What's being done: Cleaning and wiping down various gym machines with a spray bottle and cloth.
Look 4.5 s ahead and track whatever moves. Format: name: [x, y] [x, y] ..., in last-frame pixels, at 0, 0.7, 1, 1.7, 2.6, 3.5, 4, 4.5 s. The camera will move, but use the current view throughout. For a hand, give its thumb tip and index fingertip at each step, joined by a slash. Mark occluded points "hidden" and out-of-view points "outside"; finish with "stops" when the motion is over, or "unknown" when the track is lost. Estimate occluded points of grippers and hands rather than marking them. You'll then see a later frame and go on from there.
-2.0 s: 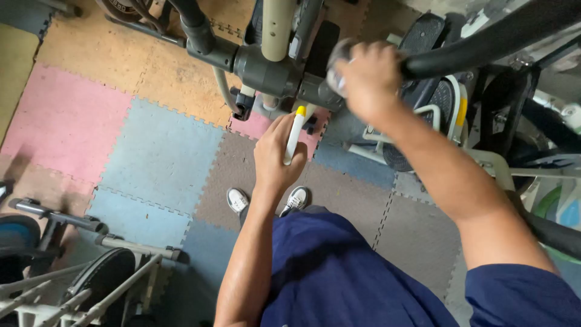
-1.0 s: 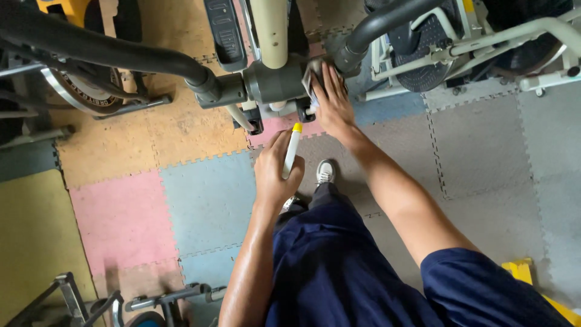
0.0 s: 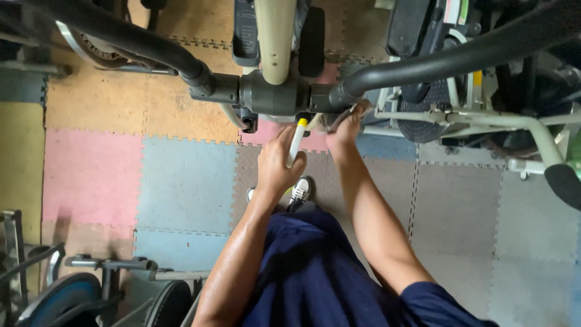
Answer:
green spray bottle with white and yellow nozzle: [295, 146] [238, 145] [203, 142] [212, 142] [205, 114] [194, 121] [212, 125] [231, 129]
dirty gray-white cloth: [343, 116] [300, 86] [251, 91] [297, 86] [260, 23] [277, 56] [302, 28] [279, 87]
left hand: [301, 155]/[298, 129] [245, 150]/[244, 124] [210, 148]/[212, 120] [216, 149]/[224, 122] [213, 116]/[219, 79] [200, 122]/[204, 89] [215, 128]/[227, 98] [235, 135]/[239, 102]
right hand: [359, 101]/[346, 94] [297, 96]/[303, 75] [242, 121]/[238, 95] [296, 87]/[302, 74] [268, 37]/[253, 4] [264, 80]/[269, 55] [309, 26]/outside [289, 110]/[280, 84]

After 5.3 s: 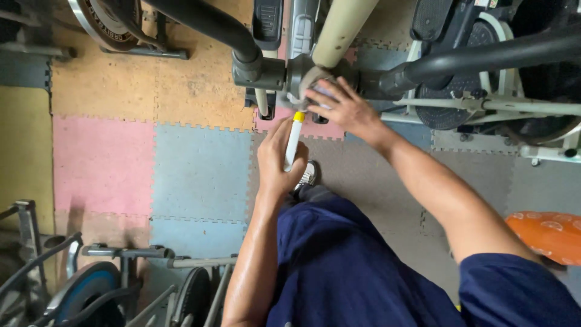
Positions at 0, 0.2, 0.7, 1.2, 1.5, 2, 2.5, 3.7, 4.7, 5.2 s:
green spray bottle with white and yellow nozzle: [293, 144] [284, 147] [289, 144] [347, 133] [360, 157] [365, 168] [368, 164] [350, 162] [336, 148] [332, 145]
dirty gray-white cloth: [317, 88] [340, 89] [302, 85] [355, 83] [332, 97] [392, 111] [408, 139] [334, 111] [328, 111] [329, 114]
left hand: [297, 150]/[296, 117] [290, 150]/[292, 119] [293, 150]/[292, 118] [355, 138]/[347, 110] [369, 162]/[353, 137] [371, 169]/[365, 148] [374, 163]/[368, 147] [354, 162]/[343, 148] [339, 148]/[331, 139] [336, 145]/[326, 136]
right hand: [334, 108]/[311, 106] [351, 109]/[338, 106] [298, 112]/[295, 107] [361, 107]/[352, 106] [348, 110]/[330, 106] [406, 128]/[391, 121] [427, 148]/[410, 140] [338, 122]/[330, 114] [329, 120]/[323, 112] [340, 125]/[330, 119]

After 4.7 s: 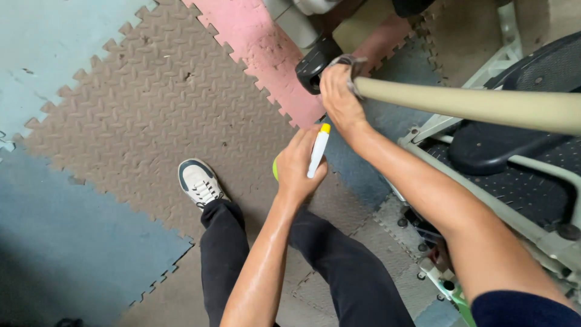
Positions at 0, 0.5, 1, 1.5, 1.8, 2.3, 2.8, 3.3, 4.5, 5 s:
green spray bottle with white and yellow nozzle: [315, 155] [311, 141] [293, 128] [289, 123] [285, 124] [290, 128] [293, 132] [288, 143] [251, 64] [255, 44]
dirty gray-white cloth: [349, 70] [360, 75] [312, 52] [315, 62] [318, 50] [331, 97] [318, 96] [308, 85] [285, 2] [300, 28]
left hand: [321, 158]/[321, 128] [317, 146]/[315, 113] [297, 131]/[295, 105] [293, 125]/[292, 98] [290, 130]/[286, 98] [297, 134]/[293, 103] [299, 138]/[296, 106] [294, 150]/[292, 108] [254, 69]/[253, 42] [259, 51]/[256, 24]
right hand: [334, 87]/[337, 63] [356, 115]/[348, 87] [311, 65]/[313, 47] [295, 79]/[305, 65] [307, 58]/[322, 47] [325, 116]/[319, 99] [332, 91]/[326, 86] [329, 105]/[309, 78] [284, 12]/outside [287, 49]/[296, 33]

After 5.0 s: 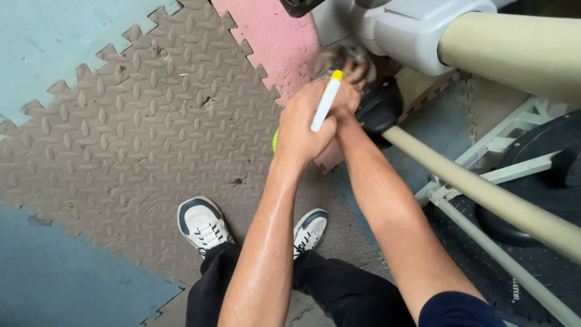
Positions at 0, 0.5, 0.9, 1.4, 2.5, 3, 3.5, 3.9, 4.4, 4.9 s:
green spray bottle with white and yellow nozzle: [322, 106] [322, 110] [332, 116] [334, 120] [337, 284] [293, 248] outside [255, 17] hidden hidden
dirty gray-white cloth: [345, 62] [340, 59] [335, 44] [359, 66] [365, 75] outside outside outside [441, 3] hidden
left hand: [326, 116]/[330, 81] [326, 121]/[329, 87] [335, 128]/[336, 109] [335, 132]/[350, 95] [357, 283]/[366, 193] [307, 226]/[312, 30] outside [271, 25]/outside unknown
right hand: [326, 84]/[339, 66] [333, 70]/[343, 45] [326, 57]/[330, 30] [314, 94]/[323, 75] [394, 68]/[357, 57] outside [305, 4]/outside outside outside unknown

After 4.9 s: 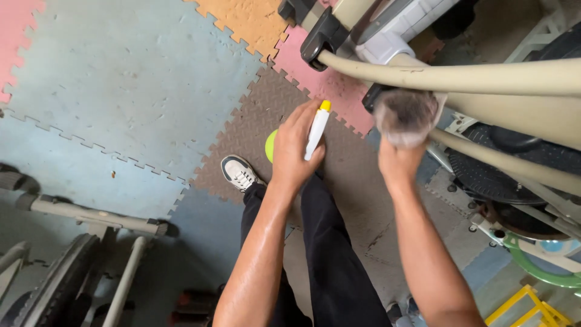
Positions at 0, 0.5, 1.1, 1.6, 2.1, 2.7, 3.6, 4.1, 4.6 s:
green spray bottle with white and yellow nozzle: [311, 134] [324, 139] [327, 139] [299, 117] [288, 91] [293, 72] [282, 68] [286, 74] [286, 80]
dirty gray-white cloth: [408, 115] [360, 97] [360, 88] [328, 90] [298, 43] [309, 41] [323, 39] [303, 33] [296, 48]
left hand: [317, 141]/[321, 101] [331, 143]/[340, 115] [331, 146]/[335, 114] [304, 122]/[302, 99] [291, 92]/[289, 73] [301, 73]/[302, 56] [285, 73]/[281, 44] [287, 80]/[289, 50] [286, 84]/[289, 55]
right hand: [387, 114]/[398, 104] [387, 93]/[388, 58] [398, 86]/[401, 74] [347, 82]/[344, 54] [308, 48]/[310, 37] [298, 89]/[296, 79] [299, 57]/[309, 36] [307, 39]/[325, 21] [311, 51]/[316, 34]

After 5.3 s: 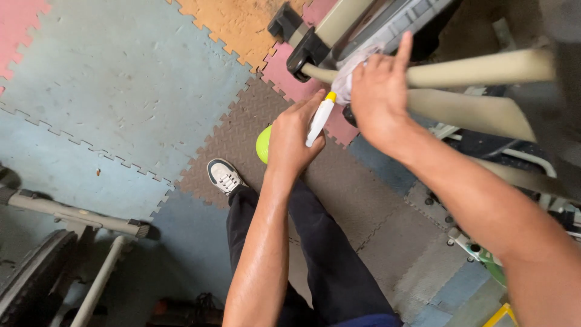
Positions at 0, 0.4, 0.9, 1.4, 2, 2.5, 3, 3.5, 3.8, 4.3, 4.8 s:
green spray bottle with white and yellow nozzle: [314, 125] [335, 183] [487, 317] outside outside outside outside hidden hidden hidden hidden
dirty gray-white cloth: [352, 73] [360, 96] outside outside outside outside outside outside outside hidden outside
left hand: [318, 135]/[323, 90] [338, 192]/[349, 146] outside/[541, 277] outside outside outside unknown
right hand: [372, 88]/[378, 62] [371, 101]/[372, 75] outside outside outside [578, 179]/outside [484, 21]/outside outside outside unknown

